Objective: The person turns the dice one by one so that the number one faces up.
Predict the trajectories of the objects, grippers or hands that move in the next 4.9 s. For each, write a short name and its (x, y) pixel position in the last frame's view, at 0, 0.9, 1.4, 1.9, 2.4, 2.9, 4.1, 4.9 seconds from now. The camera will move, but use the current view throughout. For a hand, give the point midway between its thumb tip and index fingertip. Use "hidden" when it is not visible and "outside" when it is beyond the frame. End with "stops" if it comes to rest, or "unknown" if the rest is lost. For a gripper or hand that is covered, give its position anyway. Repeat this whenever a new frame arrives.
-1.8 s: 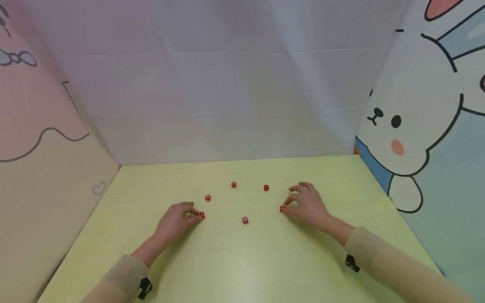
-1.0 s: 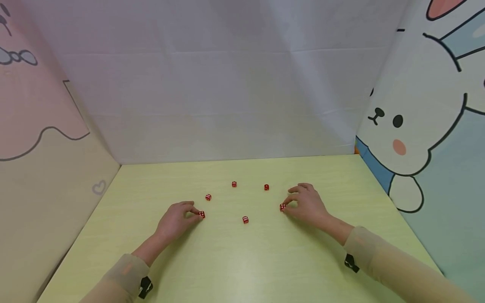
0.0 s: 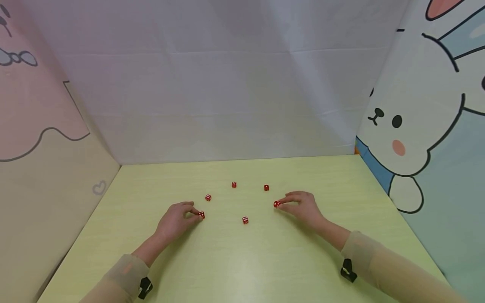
red die with white pips: (277, 204) (277, 210) (278, 210) (279, 211) (279, 211) (279, 211) (277, 187) (275, 187)
right hand: (277, 204) (279, 212) (280, 214) (281, 213) (280, 211) (279, 212) (277, 188) (274, 188)

